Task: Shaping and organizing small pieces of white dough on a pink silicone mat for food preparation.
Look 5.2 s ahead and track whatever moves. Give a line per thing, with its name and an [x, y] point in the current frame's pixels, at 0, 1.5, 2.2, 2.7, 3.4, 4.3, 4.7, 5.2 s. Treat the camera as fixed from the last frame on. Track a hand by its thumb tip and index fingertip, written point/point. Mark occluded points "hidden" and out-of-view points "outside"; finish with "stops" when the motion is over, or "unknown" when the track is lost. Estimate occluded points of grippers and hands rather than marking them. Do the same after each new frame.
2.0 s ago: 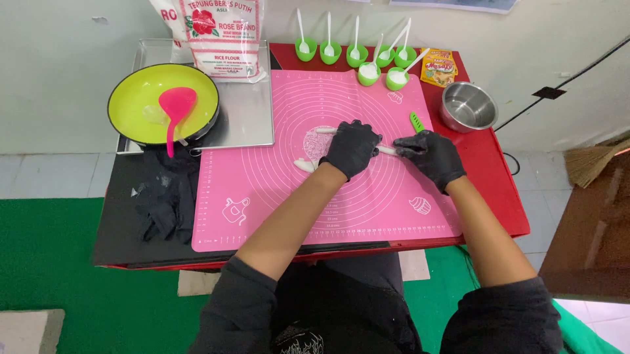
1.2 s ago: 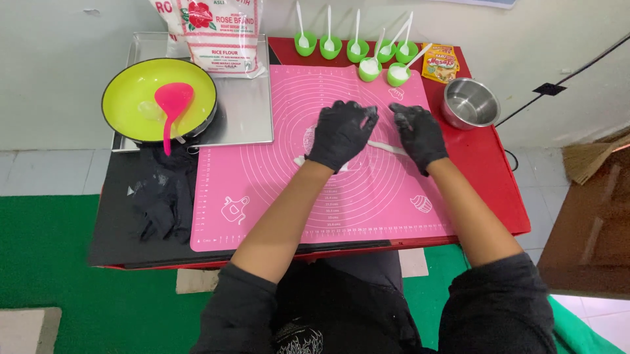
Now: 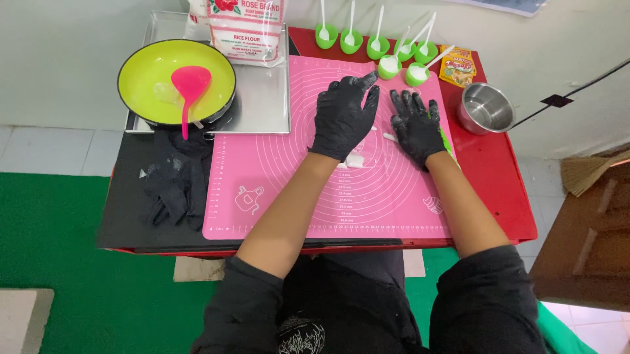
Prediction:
white dough strip: [396, 140] [405, 152] [405, 144] [391, 140] [389, 147] [410, 143] stops
left hand: [376, 89]/[376, 74] [363, 86]/[363, 69] [362, 87]/[362, 71] [361, 89]/[360, 73] [361, 88]/[359, 71] [390, 135]/[392, 122] [394, 143]/[391, 133] [392, 142]/[388, 133]
right hand: [393, 119]/[391, 92] [421, 120]/[425, 93] [420, 106]/[429, 83] [389, 146]/[396, 121] [389, 171]/[395, 140] [420, 156]/[423, 132] [419, 156]/[421, 140] [419, 159]/[422, 141]

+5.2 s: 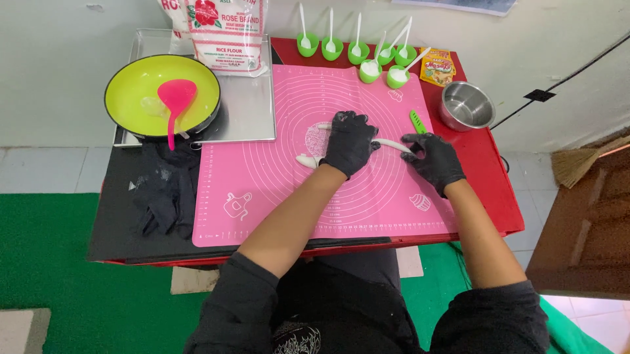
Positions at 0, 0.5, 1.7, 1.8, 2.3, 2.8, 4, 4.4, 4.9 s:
white dough strip: [393, 145] [393, 145] [391, 151] [392, 151] [391, 152] [391, 140] [337, 131] [337, 132] [338, 136]
left hand: [377, 143]/[373, 134] [378, 145]/[378, 136] [375, 147]/[376, 141] [375, 147]/[374, 142] [377, 147]/[373, 140] [375, 133]/[373, 128] [315, 126]/[313, 123] [319, 131]/[314, 124] [318, 136]/[313, 128]
right hand: [403, 157]/[405, 140] [400, 157]/[403, 142] [396, 161]/[398, 140] [403, 161]/[402, 146] [401, 159]/[404, 149] [400, 145]/[402, 134] [350, 133]/[350, 123] [351, 135]/[352, 125] [352, 141]/[351, 126]

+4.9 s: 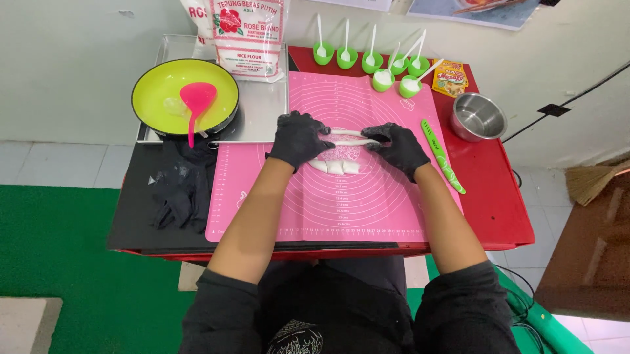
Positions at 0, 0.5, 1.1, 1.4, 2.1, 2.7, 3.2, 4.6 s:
small white dough chunk: [350, 167] [350, 167] [350, 167] [350, 167] [350, 167] [350, 167] [351, 166] [421, 110]
left hand: [331, 142]/[326, 134] [329, 145]/[322, 139] [327, 137]/[319, 134] [312, 120]/[307, 115] [312, 103]/[303, 93] [298, 94]/[290, 88] [302, 95]/[294, 89] [304, 97]/[295, 89]
right hand: [364, 148]/[364, 133] [379, 151]/[378, 136] [373, 145]/[376, 137] [373, 139]/[376, 133] [381, 126]/[382, 118] [354, 170]/[347, 148] [342, 178]/[341, 156] [420, 111]/[421, 94]

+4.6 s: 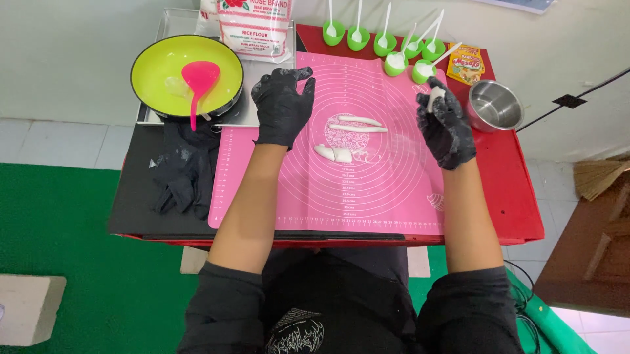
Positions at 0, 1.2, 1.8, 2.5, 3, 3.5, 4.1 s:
white dough strip: [360, 120] [360, 120] [360, 120] [361, 121] [360, 120] [353, 120] [345, 119]
small white dough chunk: [435, 97] [429, 110] [417, 116] [387, 112] [389, 112] [377, 109] [363, 105]
left hand: [313, 80]/[304, 71] [311, 86]/[308, 76] [327, 104]/[323, 103] [347, 120]/[344, 117] [344, 118]/[341, 117] [342, 110]/[340, 111] [339, 106]/[337, 102]
right hand: [435, 98]/[436, 80] [438, 101]/[432, 94] [411, 114]/[407, 108] [369, 125]/[370, 116] [370, 124]/[372, 116] [358, 126]/[363, 112] [347, 123]/[354, 108]

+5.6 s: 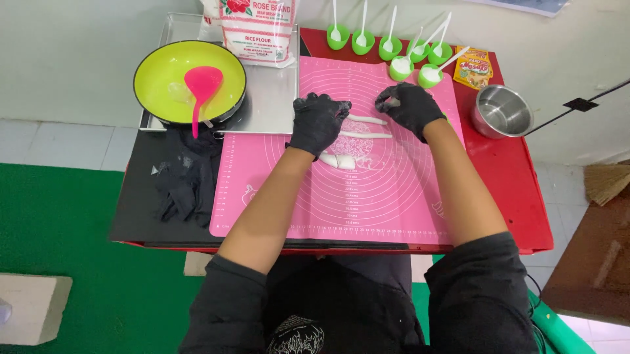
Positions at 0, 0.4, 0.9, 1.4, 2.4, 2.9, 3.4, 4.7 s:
small white dough chunk: [391, 102] [396, 115] [396, 118] [395, 119] [395, 120] [388, 121] [393, 121] [406, 117]
left hand: [346, 113]/[344, 110] [345, 116]/[347, 105] [343, 114]/[342, 108] [342, 113]/[338, 110] [349, 118]/[345, 115] [351, 121]/[350, 112] [350, 125]/[351, 116] [350, 119]/[346, 115]
right hand: [378, 109]/[378, 104] [379, 127]/[379, 117] [379, 126]/[379, 117] [379, 126]/[379, 118] [375, 128]/[378, 120] [369, 126]/[370, 115] [375, 131]/[374, 117] [387, 121]/[391, 118]

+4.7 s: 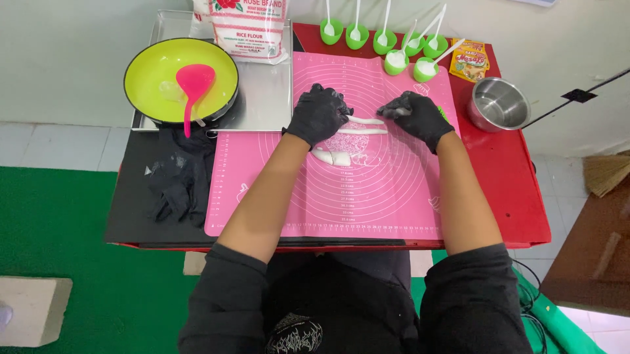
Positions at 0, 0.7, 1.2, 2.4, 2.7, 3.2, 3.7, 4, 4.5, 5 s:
small white dough chunk: [402, 112] [410, 109] [405, 113] [390, 119] [392, 120] [392, 120] [399, 119] [399, 121] [399, 121] [417, 111]
left hand: [346, 114]/[342, 111] [340, 107]/[335, 109] [348, 108]/[340, 109] [354, 102]/[343, 107] [359, 109]/[353, 109] [366, 114]/[362, 113] [355, 116]/[360, 106] [357, 112]/[348, 110] [354, 111]/[345, 104] [349, 103]/[338, 102]
right hand: [383, 116]/[387, 113] [405, 102]/[396, 104] [392, 115]/[387, 113] [380, 124]/[379, 120] [380, 122]/[383, 121] [382, 125]/[387, 122] [382, 123]/[390, 124] [384, 124]/[393, 122] [379, 125]/[390, 122] [399, 115]/[406, 112]

